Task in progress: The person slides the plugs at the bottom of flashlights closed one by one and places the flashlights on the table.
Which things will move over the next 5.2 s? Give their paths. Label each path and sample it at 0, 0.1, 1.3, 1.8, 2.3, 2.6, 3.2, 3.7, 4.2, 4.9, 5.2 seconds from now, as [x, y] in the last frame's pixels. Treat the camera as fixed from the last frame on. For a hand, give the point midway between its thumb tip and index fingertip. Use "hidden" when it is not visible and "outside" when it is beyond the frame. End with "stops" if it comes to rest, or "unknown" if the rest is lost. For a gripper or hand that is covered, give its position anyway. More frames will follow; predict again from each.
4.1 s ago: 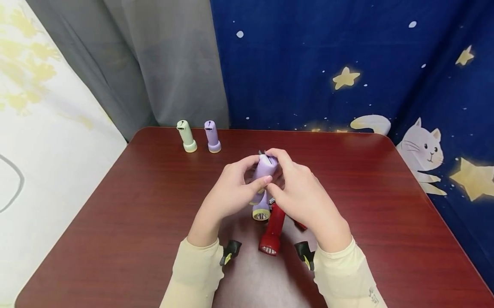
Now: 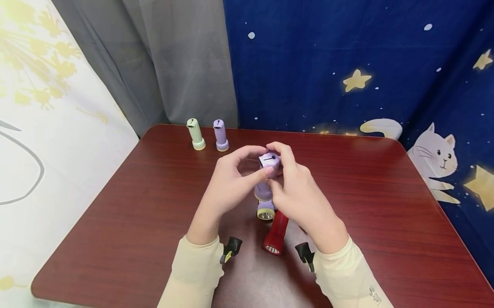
purple flashlight: [266, 176] [266, 176] [248, 138] [248, 129] [248, 135] stops
left hand: [266, 161] [266, 160] [244, 118] [244, 113] [245, 121] [246, 124] [247, 122] [254, 114] [258, 150] [260, 179] [261, 183]
right hand: [264, 164] [264, 162] [268, 182] [269, 185] [274, 188] [272, 188] [274, 188] [280, 186] [291, 200] [296, 216] [299, 217]

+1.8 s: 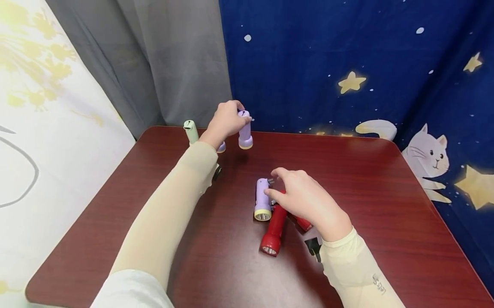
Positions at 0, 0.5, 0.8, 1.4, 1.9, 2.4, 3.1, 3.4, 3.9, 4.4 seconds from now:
red flashlight: [296, 216] [296, 216] [296, 216] [296, 216] [296, 216] [296, 216] [295, 210] [296, 211] [298, 195] [284, 174]
left hand: [241, 115] [242, 122] [243, 125] [244, 123] [250, 115] [255, 151] [255, 179] [257, 183] [258, 185] [267, 185]
right hand: [265, 185] [270, 188] [268, 188] [270, 188] [276, 186] [287, 200] [292, 215] [295, 216] [296, 195] [282, 182]

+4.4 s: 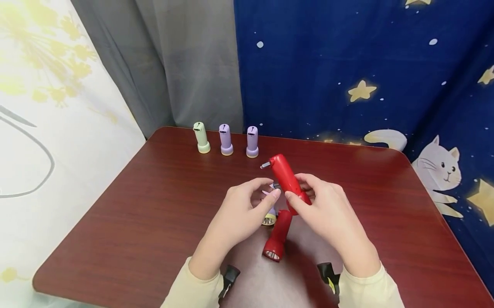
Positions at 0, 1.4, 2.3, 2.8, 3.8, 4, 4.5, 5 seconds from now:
red flashlight: [289, 181] [266, 185] [272, 194] [271, 193] [271, 196] stops
right hand: [287, 187] [268, 190] [278, 175] [273, 181] [267, 196] [267, 197] [270, 198] [270, 201]

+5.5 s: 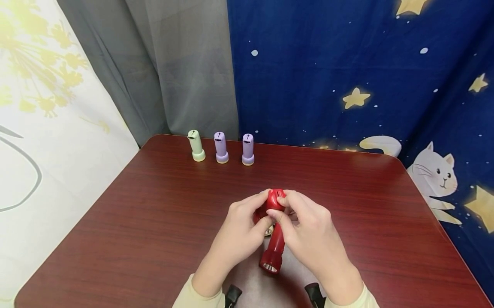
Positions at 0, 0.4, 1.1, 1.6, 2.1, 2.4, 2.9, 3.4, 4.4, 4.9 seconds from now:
red flashlight: [272, 204] [275, 191] [274, 187] [273, 190] [273, 188] [279, 170] [279, 152] stops
left hand: [271, 203] [272, 191] [273, 187] [274, 191] [272, 189] [261, 186] [260, 192] stops
right hand: [269, 209] [273, 189] [276, 174] [277, 178] [274, 173] [276, 156] [273, 141] [271, 143] [276, 139] [278, 143]

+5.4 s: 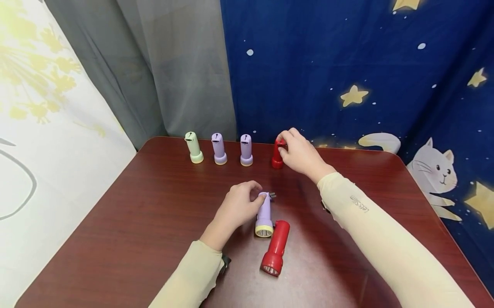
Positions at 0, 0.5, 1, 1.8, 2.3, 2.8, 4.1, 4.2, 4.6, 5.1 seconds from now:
purple flashlight: [264, 215] [264, 215] [262, 215] [259, 196] [262, 195] [268, 196] [269, 184] [270, 185] [273, 187] [274, 189]
left hand: [259, 194] [258, 198] [260, 199] [256, 176] [259, 178] [263, 180] [269, 185] [271, 186] [276, 189] [276, 191]
right hand: [275, 146] [275, 162] [285, 174] [276, 184] [269, 180] [271, 181] [266, 177] [268, 177] [271, 179] [272, 180]

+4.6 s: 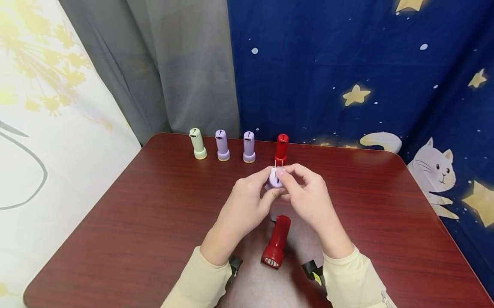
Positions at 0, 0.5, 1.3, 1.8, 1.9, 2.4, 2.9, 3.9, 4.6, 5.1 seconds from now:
purple flashlight: [276, 179] [276, 180] [276, 180] [276, 180] [276, 180] [275, 179] [273, 178] [273, 183] [271, 188] [278, 186]
left hand: [278, 183] [278, 185] [278, 183] [275, 182] [275, 182] [272, 178] [270, 179] [275, 183] [266, 176] [270, 181]

